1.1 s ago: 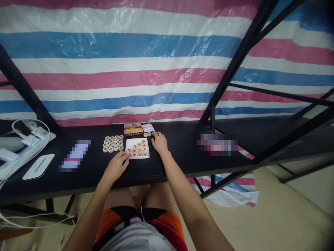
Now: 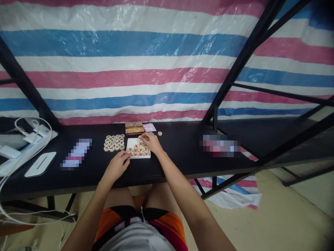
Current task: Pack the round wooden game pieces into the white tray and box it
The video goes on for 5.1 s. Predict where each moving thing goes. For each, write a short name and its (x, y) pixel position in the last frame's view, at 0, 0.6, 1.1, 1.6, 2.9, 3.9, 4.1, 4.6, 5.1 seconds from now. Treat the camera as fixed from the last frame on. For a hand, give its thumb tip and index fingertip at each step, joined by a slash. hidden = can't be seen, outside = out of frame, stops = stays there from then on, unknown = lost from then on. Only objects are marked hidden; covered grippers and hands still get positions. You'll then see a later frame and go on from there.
round wooden piece with red character: (160, 133) (160, 133) (160, 133) (161, 133) (137, 141) (135, 143) stops
right hand: (142, 138)/(140, 138) (140, 141)/(139, 143) (140, 145)/(140, 143) (156, 139)/(155, 136) (137, 143)/(136, 142) (135, 145)/(134, 143) (136, 145)/(134, 144) (134, 146)/(132, 147) unknown

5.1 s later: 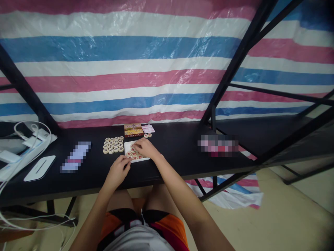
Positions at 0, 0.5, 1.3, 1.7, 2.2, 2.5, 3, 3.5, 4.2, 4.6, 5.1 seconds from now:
round wooden piece with red character: (149, 135) (149, 135) (151, 135) (152, 137) (155, 139) (152, 139) (148, 141) (148, 140) (126, 144) stops

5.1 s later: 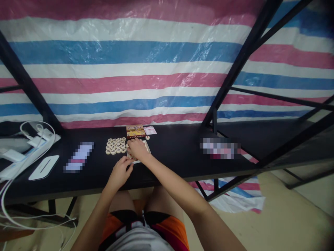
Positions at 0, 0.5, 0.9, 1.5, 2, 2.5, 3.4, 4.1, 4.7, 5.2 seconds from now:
round wooden piece with red character: (148, 137) (148, 137) (148, 137) (148, 137) (148, 139) (149, 139) (145, 140) (140, 144) (137, 143) (136, 145)
left hand: (132, 164)/(135, 162) (131, 164)/(135, 162) (131, 164)/(135, 162) (131, 164)/(135, 162) (132, 164)/(135, 162) (132, 163)/(135, 162) (132, 164)/(135, 161) (129, 148)/(130, 147) (137, 143)/(135, 142) (129, 146)/(130, 146)
right hand: (129, 147)/(129, 145) (131, 151)/(129, 151) (131, 151)/(128, 151) (151, 143)/(150, 138) (149, 142)/(148, 140) (149, 141)/(148, 140) (146, 142)/(145, 140) (139, 147)/(139, 141) (137, 147)/(137, 140) (144, 145)/(141, 144)

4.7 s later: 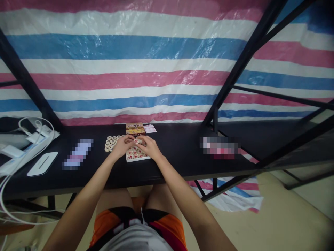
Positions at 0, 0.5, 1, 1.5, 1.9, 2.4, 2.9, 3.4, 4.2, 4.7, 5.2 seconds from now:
folded paper game board with red lines: (150, 128) (150, 128) (149, 128) (151, 134) (151, 138) (153, 142) (153, 143) (153, 138) (141, 149) stops
left hand: (136, 141)/(134, 140) (128, 144)/(129, 144) (131, 145)/(132, 146) (132, 147)/(133, 148) (133, 147)/(134, 149) (132, 147)/(133, 149) (132, 147)/(133, 149) (132, 147)/(133, 149) (132, 147)/(134, 147) (133, 148)/(135, 145) (137, 151)/(136, 153)
right hand: (137, 145)/(136, 138) (144, 143)/(141, 142) (151, 137)/(147, 132) (148, 139)/(150, 137) (149, 140)/(155, 136) (150, 139)/(154, 133) (153, 140)/(154, 138) (154, 133)/(155, 129) (146, 139)/(145, 134) (145, 143)/(140, 136) (148, 141)/(142, 139)

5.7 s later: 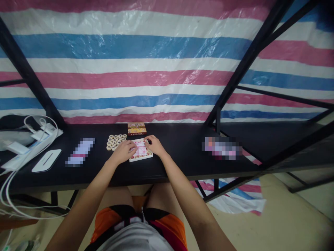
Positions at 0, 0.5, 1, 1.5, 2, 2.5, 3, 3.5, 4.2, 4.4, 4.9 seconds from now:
round wooden piece with black character: hidden hidden (114, 147) (115, 149) (117, 152) (118, 154) (130, 151) (132, 152) stops
left hand: (137, 149)/(137, 149) (133, 145)/(134, 146) (114, 148)/(114, 144) (113, 153)/(114, 150) (118, 154)/(117, 154) (119, 156)/(121, 152) (131, 153)/(132, 151) (132, 155)/(134, 154) (131, 156)/(134, 154) (131, 156)/(133, 155) (120, 152)/(120, 147)

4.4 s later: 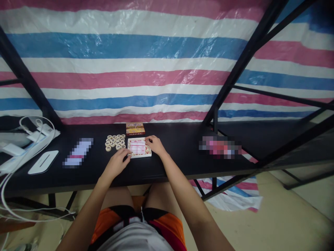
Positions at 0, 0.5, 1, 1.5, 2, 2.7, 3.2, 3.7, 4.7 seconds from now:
round wooden piece with black character: (108, 149) (108, 149) (108, 149) (112, 152) (136, 151) stops
left hand: (130, 156)/(132, 155) (119, 152)/(118, 147) (116, 152)/(115, 147) (113, 153)/(114, 150) (136, 154)/(138, 154) (137, 155)/(139, 154) (136, 156)/(138, 156) (132, 153)/(134, 149) (120, 153)/(119, 151)

